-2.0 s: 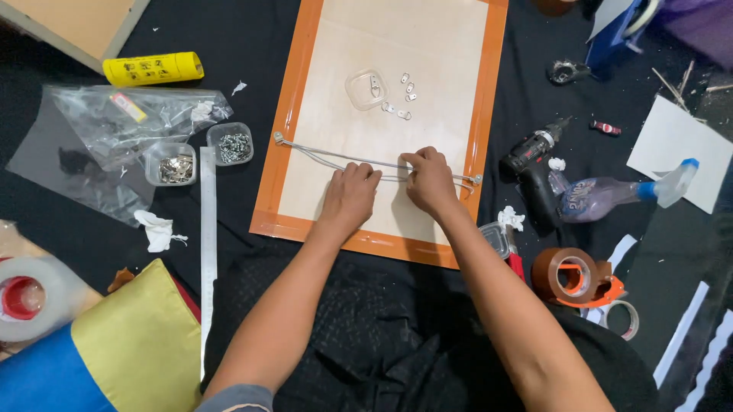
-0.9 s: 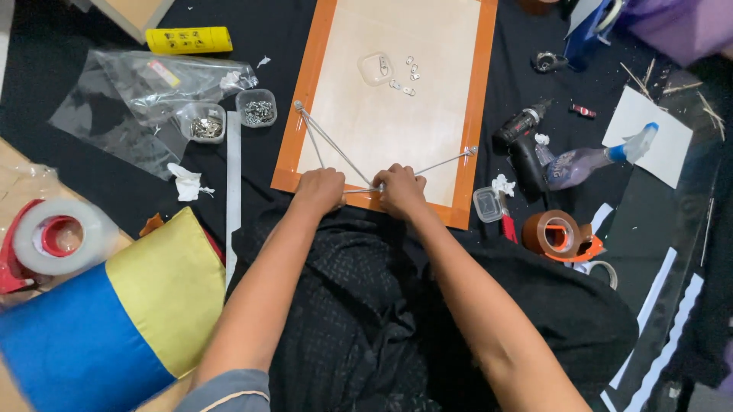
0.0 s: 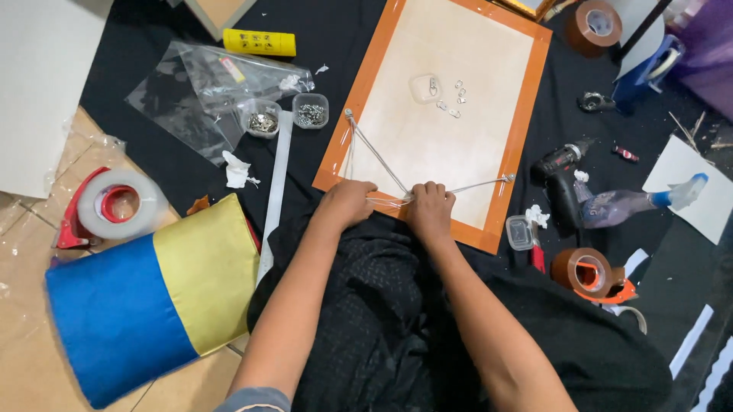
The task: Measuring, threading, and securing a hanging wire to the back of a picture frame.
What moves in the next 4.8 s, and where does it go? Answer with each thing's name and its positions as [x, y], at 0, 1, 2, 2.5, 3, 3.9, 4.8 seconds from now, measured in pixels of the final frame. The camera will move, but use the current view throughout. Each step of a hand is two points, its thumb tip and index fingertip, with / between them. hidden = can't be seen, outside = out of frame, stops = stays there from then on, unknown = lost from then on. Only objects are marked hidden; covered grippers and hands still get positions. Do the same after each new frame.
white hanging wire: [399, 187] [399, 190] [397, 192] [404, 191] [404, 167] [445, 199] [492, 312]
left hand: [372, 198]/[375, 185] [357, 175]/[355, 177] [354, 192]/[353, 196] [375, 189]/[370, 191] [391, 181]/[389, 186] [411, 209]/[409, 153] [489, 382]/[495, 380]
right hand: [416, 200]/[415, 194] [416, 208]/[412, 204] [416, 222]/[409, 211] [415, 204]/[416, 194] [386, 208]/[387, 199] [483, 243]/[488, 244] [499, 331]/[499, 326]

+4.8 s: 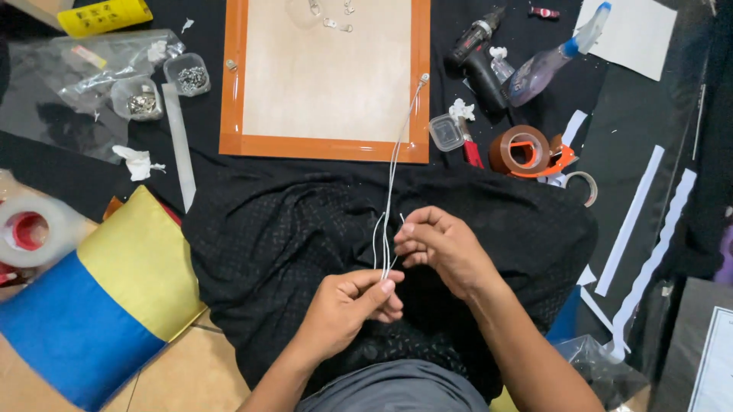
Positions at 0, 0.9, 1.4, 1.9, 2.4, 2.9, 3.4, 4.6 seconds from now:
white hanging wire: [388, 217] [482, 199] [372, 131] [382, 145] [386, 153] [377, 152] [355, 137] [363, 158]
left hand: [390, 283]/[406, 280] [228, 241]/[255, 245] [224, 274]/[222, 253] [380, 119]/[380, 93] [377, 102]/[376, 102] [348, 87]/[351, 98] [350, 92]/[353, 101] [350, 172]/[351, 172]
right hand: [401, 233]/[403, 228] [582, 330]/[580, 338] [439, 82]/[437, 79] [419, 87]/[421, 85] [427, 77]/[429, 82] [450, 69]/[448, 62] [467, 53]/[472, 39] [379, 185]/[395, 187]

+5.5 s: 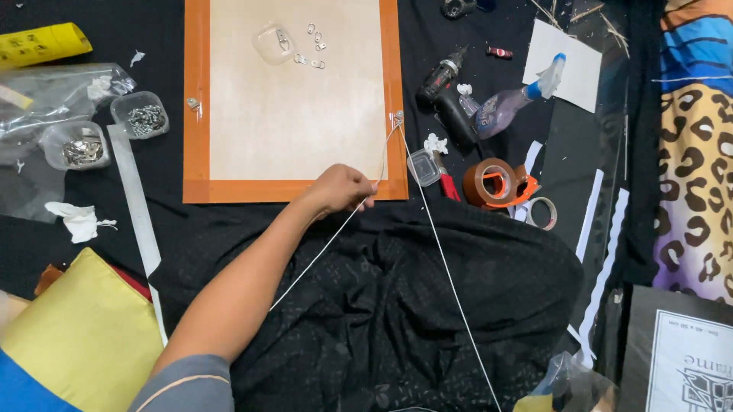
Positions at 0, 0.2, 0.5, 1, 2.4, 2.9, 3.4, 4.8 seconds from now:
white hanging wire: [412, 177] [412, 185] [378, 183] [320, 271] [237, 100] [215, 99] [196, 114] [278, 173]
left hand: [375, 184]/[372, 190] [378, 160]/[376, 167] [341, 240]/[342, 258] [239, 387]/[253, 387] [23, 93]/[35, 95] [48, 93]/[50, 94] [52, 78]/[55, 79] [165, 77]/[160, 82]

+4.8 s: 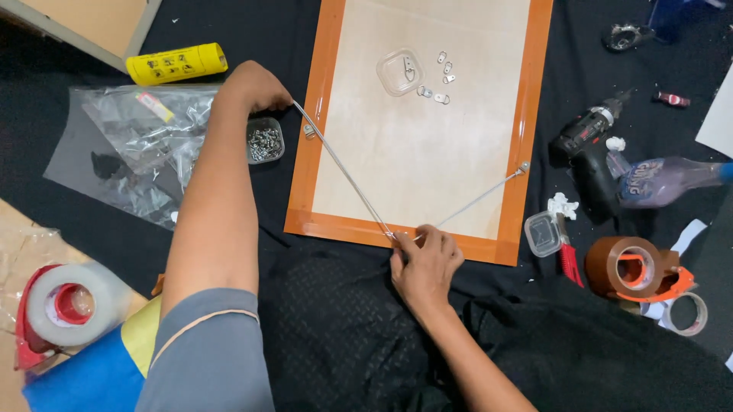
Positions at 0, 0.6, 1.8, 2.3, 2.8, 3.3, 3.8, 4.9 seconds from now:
white hanging wire: [378, 221] [379, 219] [442, 334] [414, 287] [397, 224] [393, 225] [406, 231] outside
left hand: [289, 104]/[283, 108] [293, 100]/[290, 103] [439, 338]/[445, 327] [395, 317]/[403, 311] [373, 257]/[381, 256] [374, 254]/[381, 252] [398, 256]/[400, 256] outside
right hand: [401, 252]/[397, 238] [401, 241]/[401, 240] outside [529, 238]/[527, 230] [522, 171]/[526, 167] [530, 176]/[531, 178] [563, 169]/[558, 175] [431, 298]/[443, 274]

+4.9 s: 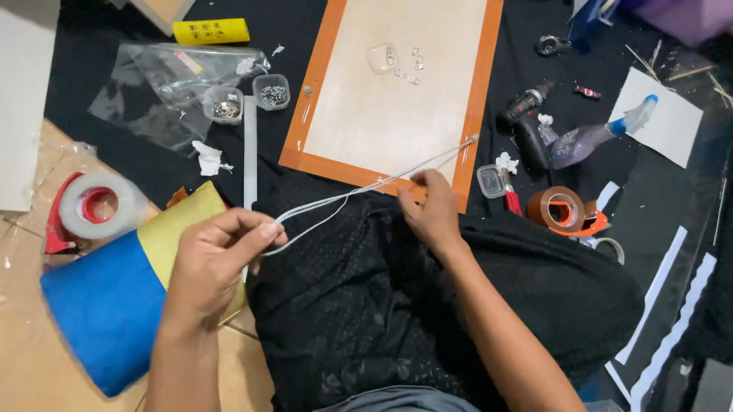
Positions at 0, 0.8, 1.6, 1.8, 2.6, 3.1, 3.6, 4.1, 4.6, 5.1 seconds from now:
white hanging wire: [344, 197] [308, 92] [347, 154] [348, 158] [345, 150] [345, 150] [345, 147] [345, 146] [348, 144] [350, 137]
left hand: [267, 225]/[274, 223] [217, 59]/[221, 59] [298, 72]/[293, 75] [304, 77]/[294, 76] [301, 65]/[296, 75] [292, 66]/[291, 71] [289, 58]/[292, 61] [291, 58]/[293, 60] [289, 56]/[291, 61] [296, 47]/[297, 51]
right hand: [399, 195]/[409, 181] [329, 121]/[326, 93] [369, 196]/[364, 182] [370, 200]/[367, 186] [375, 188]/[367, 185] [378, 189]/[369, 185] [373, 180]/[372, 181] [376, 171]/[377, 172] [375, 176]/[379, 178] [374, 168]/[378, 172]

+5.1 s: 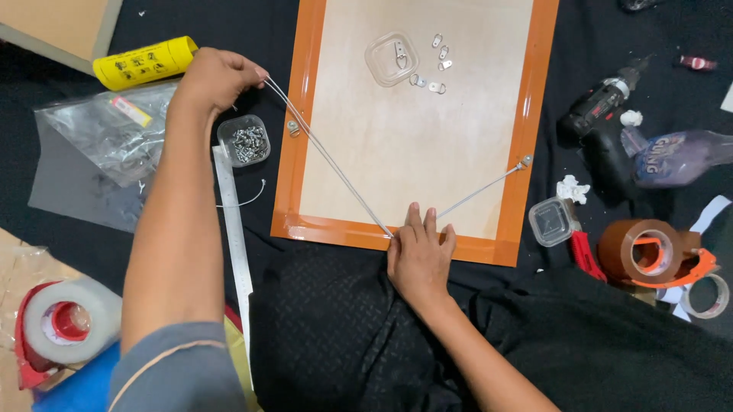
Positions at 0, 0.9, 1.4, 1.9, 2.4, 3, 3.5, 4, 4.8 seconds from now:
white hanging wire: [357, 197] [417, 283] [424, 280] [424, 273] [452, 245] [457, 242] [404, 267] [396, 267] [418, 273]
red-handled utility knife: [581, 246] [581, 246] [581, 246] [581, 246] [575, 226] [499, 301] [480, 276] [486, 278] [520, 292]
left hand: [266, 76]/[268, 81] [499, 330]/[495, 315] [494, 328]/[489, 321] [476, 307]/[472, 304] [444, 249]/[442, 244] [458, 252]/[455, 246] [468, 263]/[469, 257] [474, 265]/[446, 228] [484, 271]/[477, 294]
right hand: [394, 235]/[400, 238] [497, 327]/[491, 323] [500, 318]/[492, 317] [499, 314]/[490, 307] [572, 236]/[581, 236] [505, 317]/[510, 266] [492, 302]/[482, 256] [487, 299]/[480, 258] [517, 305]/[515, 256]

